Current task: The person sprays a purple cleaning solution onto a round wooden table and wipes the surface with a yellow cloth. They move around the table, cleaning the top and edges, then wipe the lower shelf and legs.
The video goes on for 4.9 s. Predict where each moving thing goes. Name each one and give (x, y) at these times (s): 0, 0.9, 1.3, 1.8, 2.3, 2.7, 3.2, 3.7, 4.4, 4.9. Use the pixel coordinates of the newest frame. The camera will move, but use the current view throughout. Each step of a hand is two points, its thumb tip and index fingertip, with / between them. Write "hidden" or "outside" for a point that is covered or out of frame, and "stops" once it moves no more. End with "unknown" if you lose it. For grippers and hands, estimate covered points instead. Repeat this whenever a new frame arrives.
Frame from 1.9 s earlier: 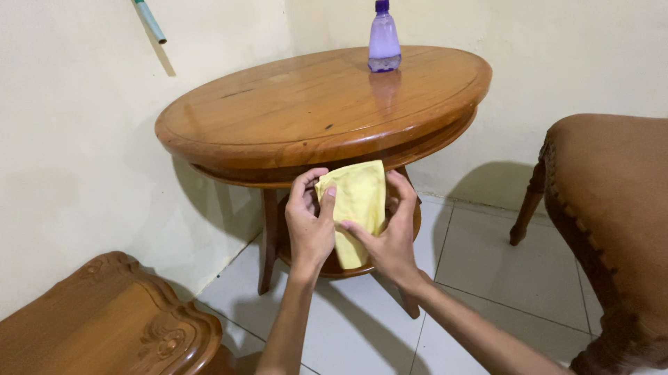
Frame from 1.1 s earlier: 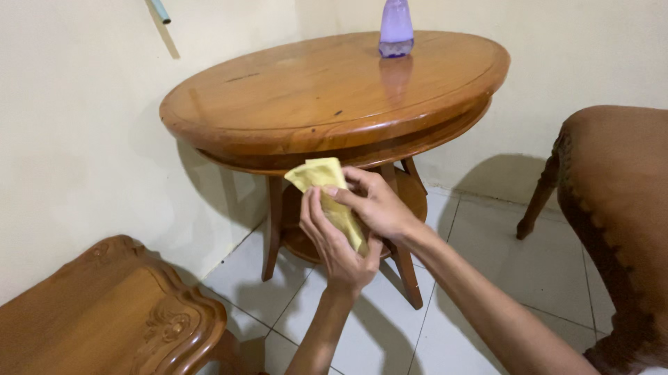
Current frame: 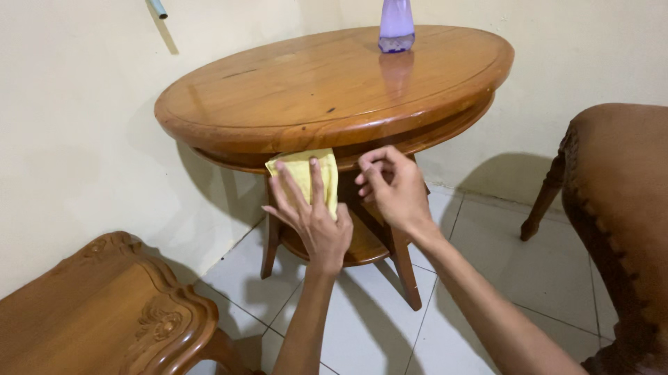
yellow cloth: (307, 179) (353, 170) (376, 168) (310, 177) (354, 167) (340, 171) (309, 177) (358, 167) (365, 165) (331, 167)
left hand: (337, 205)/(313, 162) (370, 201)/(370, 160) (359, 185)/(386, 156) (300, 201)/(319, 167) (340, 188)/(363, 154) (321, 192)/(348, 159) (303, 203)/(317, 167) (339, 184)/(366, 154) (354, 187)/(376, 151) (319, 186)/(335, 155)
right hand: (367, 165)/(363, 166) (415, 146)/(409, 150) (447, 119)/(442, 123) (404, 132)/(418, 100) (406, 133)/(410, 101) (408, 135)/(414, 102) (404, 138)/(413, 102) stops

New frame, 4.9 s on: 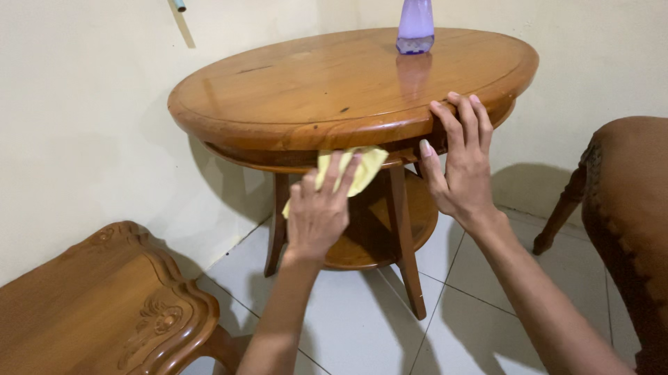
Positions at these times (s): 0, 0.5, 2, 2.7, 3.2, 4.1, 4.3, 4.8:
yellow cloth: (347, 172) (293, 177) (235, 159) (271, 175) (241, 157) (305, 171) (339, 168) (280, 171)
left hand: (333, 190)/(351, 160) (303, 210)/(294, 166) (250, 174)/(222, 149) (283, 200)/(257, 159) (266, 164)/(240, 146) (340, 190)/(310, 155) (368, 196)/(343, 153) (288, 198)/(289, 155)
right hand: (425, 147)/(436, 108) (421, 146)/(437, 106) (360, 176)/(391, 117) (353, 168)/(384, 115) (350, 169)/(379, 113) (350, 162)/(384, 113) (360, 165)/(386, 111) (362, 178)/(381, 114)

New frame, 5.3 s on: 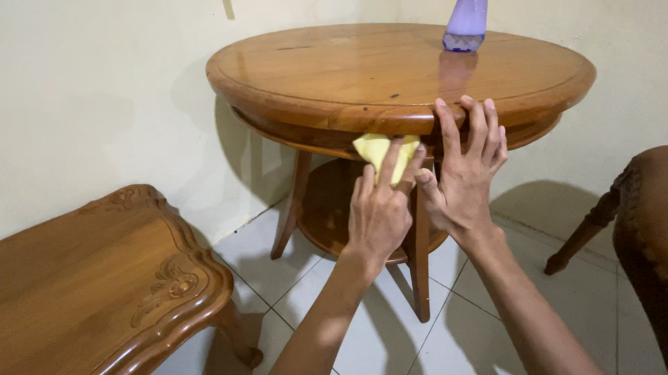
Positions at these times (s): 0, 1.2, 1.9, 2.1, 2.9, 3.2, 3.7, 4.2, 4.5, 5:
yellow cloth: (386, 155) (253, 140) (246, 126) (254, 137) (257, 134) (271, 143) (253, 145) (274, 142) (278, 143) (274, 157)
left hand: (397, 189)/(421, 149) (255, 167)/(256, 135) (260, 140)/(243, 119) (269, 154)/(258, 129) (254, 129)/(241, 106) (287, 152)/(269, 123) (264, 165)/(237, 128) (269, 132)/(250, 111) (302, 156)/(287, 135) (293, 186)/(276, 142)
right hand: (416, 169)/(442, 105) (408, 167)/(436, 110) (339, 167)/(374, 115) (334, 168)/(372, 115) (333, 168)/(369, 115) (327, 168)/(369, 113) (338, 169)/(370, 115) (331, 168)/(368, 112) (332, 169)/(373, 113) (337, 166)/(369, 114)

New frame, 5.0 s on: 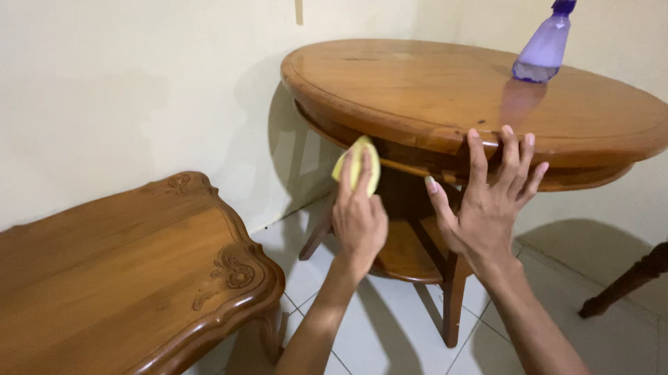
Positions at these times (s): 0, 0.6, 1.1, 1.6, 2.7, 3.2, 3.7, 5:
yellow cloth: (358, 166) (290, 126) (296, 116) (311, 139) (312, 127) (285, 135) (307, 132) (308, 133)
left hand: (371, 196)/(364, 151) (300, 143)/(282, 115) (303, 136)/(300, 117) (306, 166)/(317, 133) (319, 142)/(315, 122) (286, 141)/(274, 115) (305, 125)/(300, 98) (317, 155)/(315, 132)
right hand: (430, 184)/(474, 138) (360, 162)/(390, 115) (353, 158)/(388, 112) (356, 158)/(387, 116) (354, 156)/(384, 112) (358, 157)/(383, 111) (354, 161)/(382, 114) (359, 163)/(384, 112)

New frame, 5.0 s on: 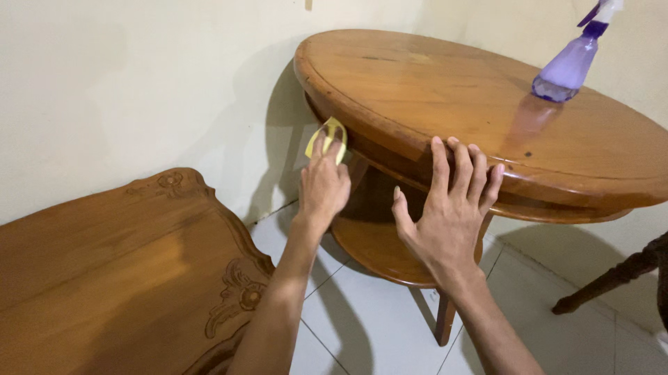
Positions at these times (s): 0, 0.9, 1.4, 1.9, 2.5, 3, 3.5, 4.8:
yellow cloth: (329, 142) (398, 191) (404, 195) (461, 214) (510, 228) (526, 230) (448, 202) (309, 113)
left hand: (338, 167)/(336, 140) (398, 228)/(415, 183) (407, 233)/(425, 184) (461, 256)/(481, 206) (510, 265)/(541, 222) (523, 263)/(548, 228) (438, 234)/(461, 193) (306, 133)/(305, 108)
right hand: (400, 191)/(439, 141) (463, 203)/(449, 142) (523, 201)/(542, 153) (604, 207)/(592, 168) (612, 207)/(599, 169) (604, 203)/(603, 169) (591, 200)/(591, 168) (469, 186)/(515, 149)

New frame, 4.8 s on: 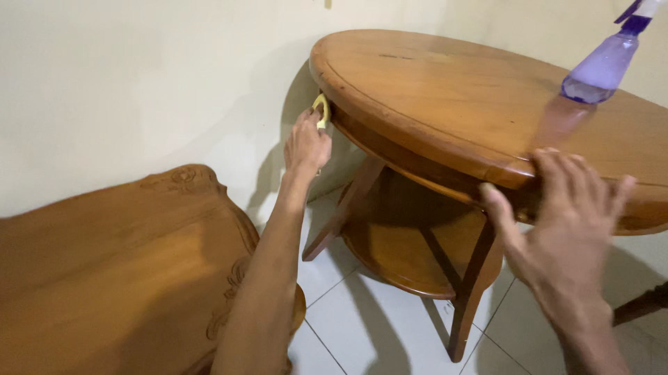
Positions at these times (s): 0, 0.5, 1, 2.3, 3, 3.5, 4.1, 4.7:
yellow cloth: (322, 112) (324, 113) (321, 107) (313, 125) (336, 125) (349, 132) (331, 148) (325, 108)
left hand: (318, 133)/(318, 107) (319, 126)/(320, 113) (317, 108)/(312, 83) (310, 129)/(308, 99) (333, 104)/(333, 83) (364, 157)/(357, 131) (335, 183)/(339, 141) (327, 123)/(326, 96)
right hand: (490, 195)/(542, 157) (393, 170)/(430, 134) (395, 170)/(430, 138) (400, 169)/(432, 141) (400, 173)/(425, 138) (400, 172)/(428, 139) (406, 174)/(430, 140) (398, 176)/(428, 134)

